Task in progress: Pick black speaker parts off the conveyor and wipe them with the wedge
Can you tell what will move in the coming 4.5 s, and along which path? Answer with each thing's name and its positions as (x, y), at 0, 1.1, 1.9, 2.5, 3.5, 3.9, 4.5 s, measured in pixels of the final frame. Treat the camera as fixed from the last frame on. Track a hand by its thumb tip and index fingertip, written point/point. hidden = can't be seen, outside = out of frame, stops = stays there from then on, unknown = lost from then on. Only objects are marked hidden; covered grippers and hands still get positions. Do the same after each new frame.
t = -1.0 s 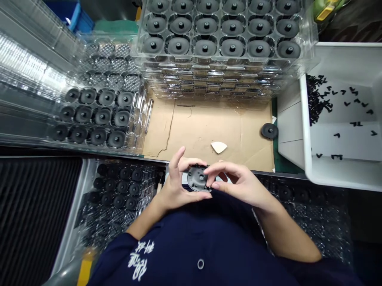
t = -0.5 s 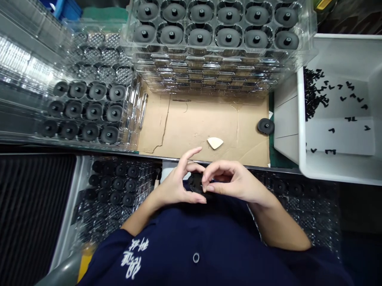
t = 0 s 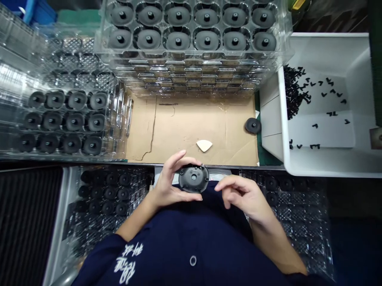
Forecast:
black oval speaker part: (193, 178) (286, 201) hidden hidden hidden hidden hidden
left hand: (201, 202)/(184, 151) (219, 202)/(227, 188) (211, 248)/(221, 226) (198, 277)/(209, 249) (211, 233)/(223, 211) (201, 169)/(205, 166) (203, 158)/(205, 158)
right hand: (218, 193)/(214, 188) (294, 200)/(297, 201) (272, 189)/(274, 186) (229, 152)/(232, 146) (231, 154)/(231, 146) (228, 150)/(230, 150) (228, 153)/(230, 151)

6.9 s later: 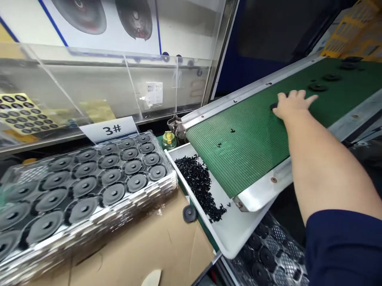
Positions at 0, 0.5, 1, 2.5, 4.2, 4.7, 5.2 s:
cream wedge sponge: (152, 279) (152, 279) (152, 279) (149, 276) outside outside (164, 265)
black oval speaker part: (276, 106) (278, 104) hidden outside outside outside outside
right hand: (269, 107)/(282, 95) (275, 102)/(288, 113) unknown

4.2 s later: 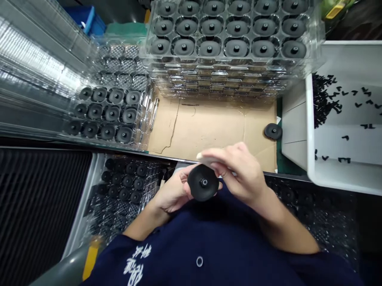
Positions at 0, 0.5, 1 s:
cream wedge sponge: (206, 158) (177, 158) (226, 149)
black oval speaker part: (204, 182) (192, 175) (190, 145)
left hand: (210, 189)/(213, 173) (200, 170)/(203, 160) (181, 142)/(188, 132)
right hand: (206, 163)/(192, 157) (194, 160)/(181, 150) (222, 153)/(221, 144)

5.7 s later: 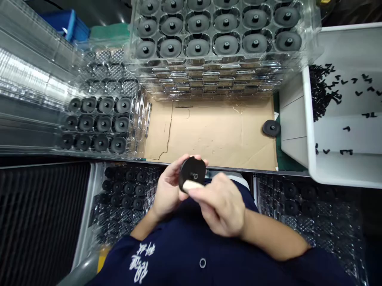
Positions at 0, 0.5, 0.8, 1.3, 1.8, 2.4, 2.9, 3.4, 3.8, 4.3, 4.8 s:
cream wedge sponge: (192, 186) (194, 161) (176, 166) (188, 170) (199, 175) (224, 146) (215, 140) (220, 138) stops
black oval speaker part: (193, 174) (181, 172) (188, 185) (182, 178) (178, 179) (187, 173) (172, 172) (176, 172) (169, 173) (96, 217) (97, 214)
left hand: (192, 196)/(186, 156) (178, 190)/(177, 155) (191, 182)/(192, 164) (183, 186)/(179, 160) (181, 189)/(177, 161) (174, 180)/(189, 158) (150, 180)/(174, 155) (184, 187)/(146, 160) (157, 174)/(169, 179) (95, 217)/(90, 218) (92, 212)/(87, 214)
right hand: (200, 193)/(184, 182) (204, 176)/(188, 168) (183, 177)/(170, 170) (209, 167)/(203, 159) (202, 186)/(188, 176) (220, 151)/(216, 140) (216, 138)/(214, 134) (192, 170)/(181, 165) (166, 174)/(174, 182) (195, 147)/(196, 144) (195, 147)/(197, 144)

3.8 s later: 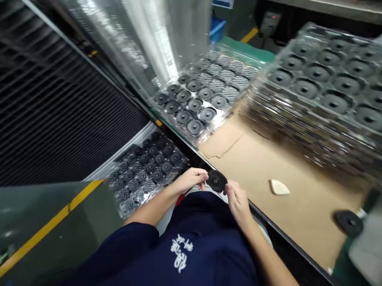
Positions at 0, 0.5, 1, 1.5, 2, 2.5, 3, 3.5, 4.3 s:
black oval speaker part: (216, 180) (125, 161) (127, 159) (127, 159) hidden hidden hidden hidden hidden
left hand: (210, 174)/(208, 183) (126, 160)/(122, 158) (125, 155)/(121, 153) (170, 177)/(171, 168) (247, 189)/(258, 181) (245, 188)/(257, 185) stops
right hand: (226, 183)/(221, 192) (243, 175)/(242, 172) (243, 175)/(244, 173) (241, 175)/(239, 173) (276, 204)/(269, 196) (279, 207)/(271, 201) stops

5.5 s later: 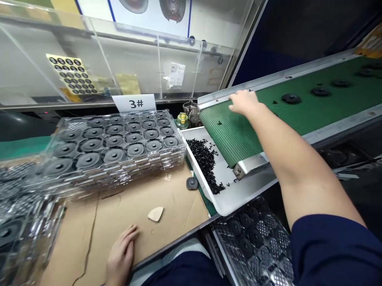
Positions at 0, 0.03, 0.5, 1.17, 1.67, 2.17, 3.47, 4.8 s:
cream wedge sponge: (156, 214) (156, 214) (156, 214) (156, 214) (156, 214) hidden (143, 239) hidden
black oval speaker part: (291, 98) (291, 98) (289, 97) (274, 72) hidden hidden (96, 272) outside
left hand: (131, 241)/(139, 233) (131, 240)/(139, 232) (132, 237)/(138, 231) (133, 234)/(140, 229) (134, 234)/(141, 229) outside (78, 281)/(99, 253) (115, 277)/(117, 262)
right hand: (223, 99)/(234, 101) (233, 93)/(242, 100) (278, 104)/(290, 106) (274, 72)/(277, 73) unknown

